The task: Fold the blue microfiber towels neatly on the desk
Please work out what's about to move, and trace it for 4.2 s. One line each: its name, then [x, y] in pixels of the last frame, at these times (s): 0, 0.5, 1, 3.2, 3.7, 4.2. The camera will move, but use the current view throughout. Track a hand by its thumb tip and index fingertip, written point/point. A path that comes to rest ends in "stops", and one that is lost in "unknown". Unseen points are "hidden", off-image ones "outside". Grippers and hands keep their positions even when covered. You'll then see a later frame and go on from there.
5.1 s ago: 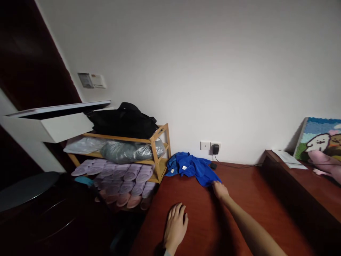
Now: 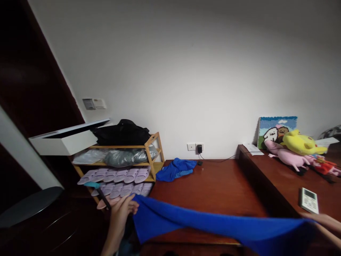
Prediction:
blue microfiber towel: [221, 225] [208, 177] [201, 206] [186, 210] [174, 211] [170, 214]
left hand: [132, 198]/[131, 201] [138, 175]/[139, 176] [152, 216]/[150, 219] [167, 217]/[169, 216] unknown

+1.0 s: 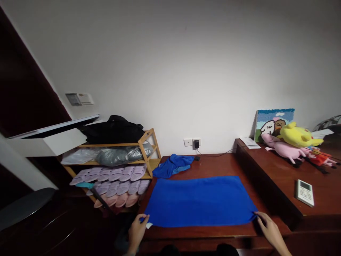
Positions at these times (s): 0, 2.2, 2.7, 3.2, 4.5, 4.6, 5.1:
blue microfiber towel: [198, 202] [183, 207] [172, 207] [167, 212] [203, 215] [207, 215] [236, 208]
left hand: [148, 214]/[147, 217] [164, 216]/[166, 214] unknown
right hand: [257, 217]/[254, 215] [187, 166]/[185, 166] [159, 187]/[156, 187] [160, 183]/[158, 183] [254, 195]/[246, 187] [260, 194]/[252, 187] [227, 156]/[224, 151]

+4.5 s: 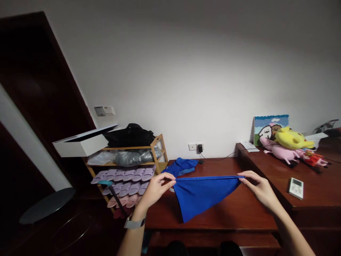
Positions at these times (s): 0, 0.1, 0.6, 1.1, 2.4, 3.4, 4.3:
blue microfiber towel: [204, 193] [207, 193] [231, 194] [196, 195] [197, 199] [196, 201] [194, 195]
left hand: [175, 180]/[174, 181] [178, 182]/[178, 183] [204, 197]/[207, 198] [175, 217]/[179, 217] [214, 211]/[213, 201] [207, 199]/[206, 192] [208, 187]/[207, 181]
right hand: [241, 179]/[238, 176] [246, 178]/[242, 176] [226, 155]/[223, 152] [217, 213]/[215, 204] [219, 219]/[221, 209] [214, 202]/[217, 194] [213, 188]/[214, 182]

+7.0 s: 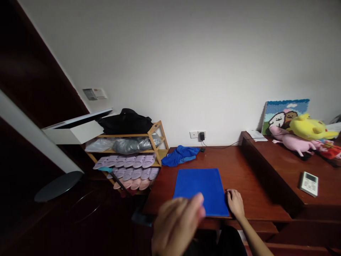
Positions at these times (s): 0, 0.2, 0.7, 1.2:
left hand: [192, 211]/[193, 200] [185, 175]/[187, 175] [206, 174]/[207, 172] [181, 173]/[180, 167]
right hand: [229, 192]/[227, 191] [229, 188]/[226, 186] [213, 177]/[215, 170] [213, 176]/[215, 170]

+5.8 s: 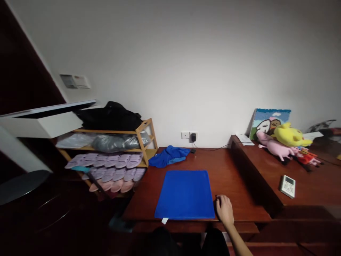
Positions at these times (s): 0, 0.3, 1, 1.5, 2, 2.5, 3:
blue microfiber towel: [186, 193] [186, 193] [190, 190] [189, 190] [188, 191] [189, 192] [197, 187]
right hand: [221, 199]/[219, 198] [221, 199]/[219, 197] [205, 178]/[206, 172] [205, 178]/[207, 171] [208, 175]/[209, 171] [209, 178]/[208, 172] [197, 190]/[199, 182]

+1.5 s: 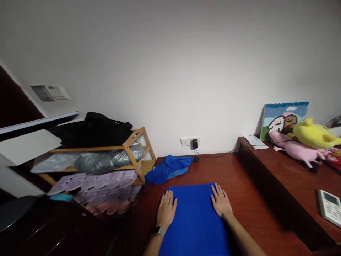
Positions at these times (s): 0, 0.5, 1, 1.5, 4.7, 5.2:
blue microfiber towel: [193, 217] [191, 219] [193, 218] [202, 214] [225, 170] [225, 170]
blue microfiber towel: [167, 169] [167, 169] [167, 169] [167, 169] [167, 169] [203, 205]
left hand: [177, 200]/[174, 192] [235, 246]/[231, 228] unknown
right hand: [212, 196]/[213, 186] [215, 191]/[214, 184] [216, 195]/[213, 186] [203, 215]/[205, 203] [237, 219]/[234, 207] [222, 230]/[220, 221]

